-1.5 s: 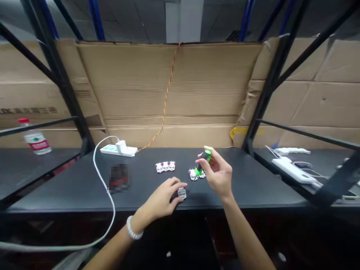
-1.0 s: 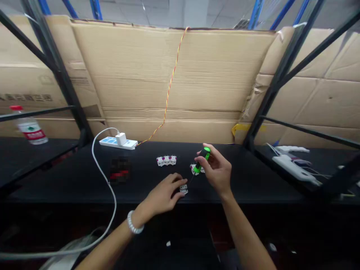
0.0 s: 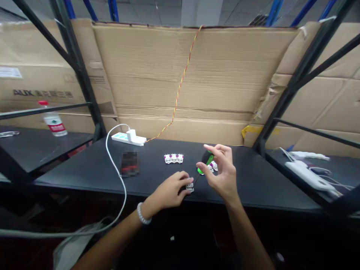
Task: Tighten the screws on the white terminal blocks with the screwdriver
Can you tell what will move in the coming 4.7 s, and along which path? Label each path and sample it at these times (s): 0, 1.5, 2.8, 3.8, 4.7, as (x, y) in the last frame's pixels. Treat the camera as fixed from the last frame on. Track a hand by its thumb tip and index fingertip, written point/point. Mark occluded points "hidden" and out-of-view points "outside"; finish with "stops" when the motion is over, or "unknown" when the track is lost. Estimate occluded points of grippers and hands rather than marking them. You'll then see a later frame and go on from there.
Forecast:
right hand: (200, 161)/(204, 146) (202, 160)/(205, 145) (205, 158)/(207, 143) (207, 159)/(207, 140) (200, 161)/(205, 143)

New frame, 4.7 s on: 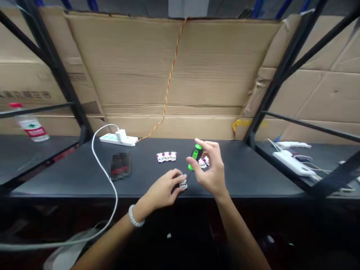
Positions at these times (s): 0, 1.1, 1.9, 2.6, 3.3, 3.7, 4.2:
left hand: (183, 188)/(190, 181) (183, 188)/(189, 180) (182, 187)/(188, 179) (180, 188)/(186, 180) (187, 189)/(190, 188) stops
right hand: (191, 158)/(195, 140) (194, 155)/(197, 138) (201, 154)/(199, 135) (196, 156)/(196, 137) (197, 156)/(197, 138) (197, 157)/(197, 140) (202, 155)/(200, 137)

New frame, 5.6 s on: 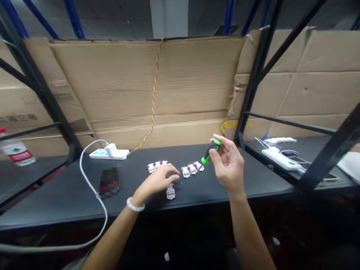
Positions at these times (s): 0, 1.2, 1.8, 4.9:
green and black screwdriver: (207, 157) (175, 175) (177, 171) (187, 166)
white and purple terminal block: (170, 192) (172, 194) (173, 195) (131, 195)
left hand: (178, 176)/(180, 177) (171, 199)/(177, 193) (172, 199)/(178, 193) (29, 226)/(56, 217)
right hand: (210, 150)/(212, 136) (175, 168)/(176, 155) (178, 165)/(179, 150) (188, 161)/(193, 146)

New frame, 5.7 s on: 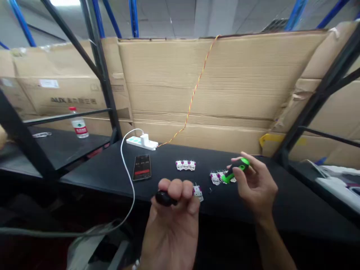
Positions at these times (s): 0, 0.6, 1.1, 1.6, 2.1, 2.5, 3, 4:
small black earpiece: (165, 198) (175, 202) (173, 202) (171, 202) (164, 204) (167, 204) (168, 207) (174, 230)
left hand: (154, 199)/(160, 190) (163, 201)/(174, 193) unknown
right hand: (232, 169)/(240, 154) (229, 169)/(238, 154) (230, 170)/(238, 154) (234, 174)/(243, 158) (229, 173)/(236, 157) (229, 174)/(236, 157) (228, 174)/(234, 158) (227, 175)/(232, 159)

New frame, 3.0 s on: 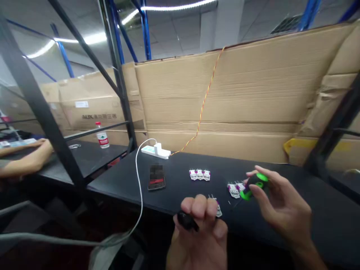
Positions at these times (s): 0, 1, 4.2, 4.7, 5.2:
green and black screwdriver: (250, 190) (249, 190) (250, 189) (246, 189) (236, 190)
small black earpiece: (187, 221) (195, 247) hidden hidden hidden
left hand: (176, 213)/(187, 210) (183, 231)/(199, 238) unknown
right hand: (249, 187)/(254, 168) (248, 188)/(252, 169) (250, 184)/(254, 167) (246, 184)/(252, 167) (235, 185)/(241, 169)

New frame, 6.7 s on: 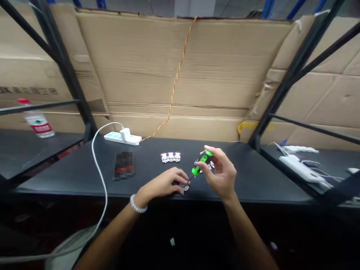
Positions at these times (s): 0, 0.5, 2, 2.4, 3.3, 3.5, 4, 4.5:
green and black screwdriver: (199, 167) (191, 165) (187, 163) (188, 162) (190, 163) (189, 162) (172, 158) (150, 160)
left hand: (185, 194)/(190, 189) (181, 187)/(187, 188) (184, 188)/(186, 189) (184, 188)/(187, 188) (182, 189)/(186, 188) (183, 188)/(187, 188) (182, 187)/(185, 188) (179, 186)/(184, 179)
right hand: (196, 163)/(203, 148) (194, 160)/(188, 148) (187, 156)/(185, 143) (191, 154)/(187, 142) (189, 154)/(186, 139) (192, 154)/(187, 136) (186, 158)/(184, 142) (154, 164)/(150, 161)

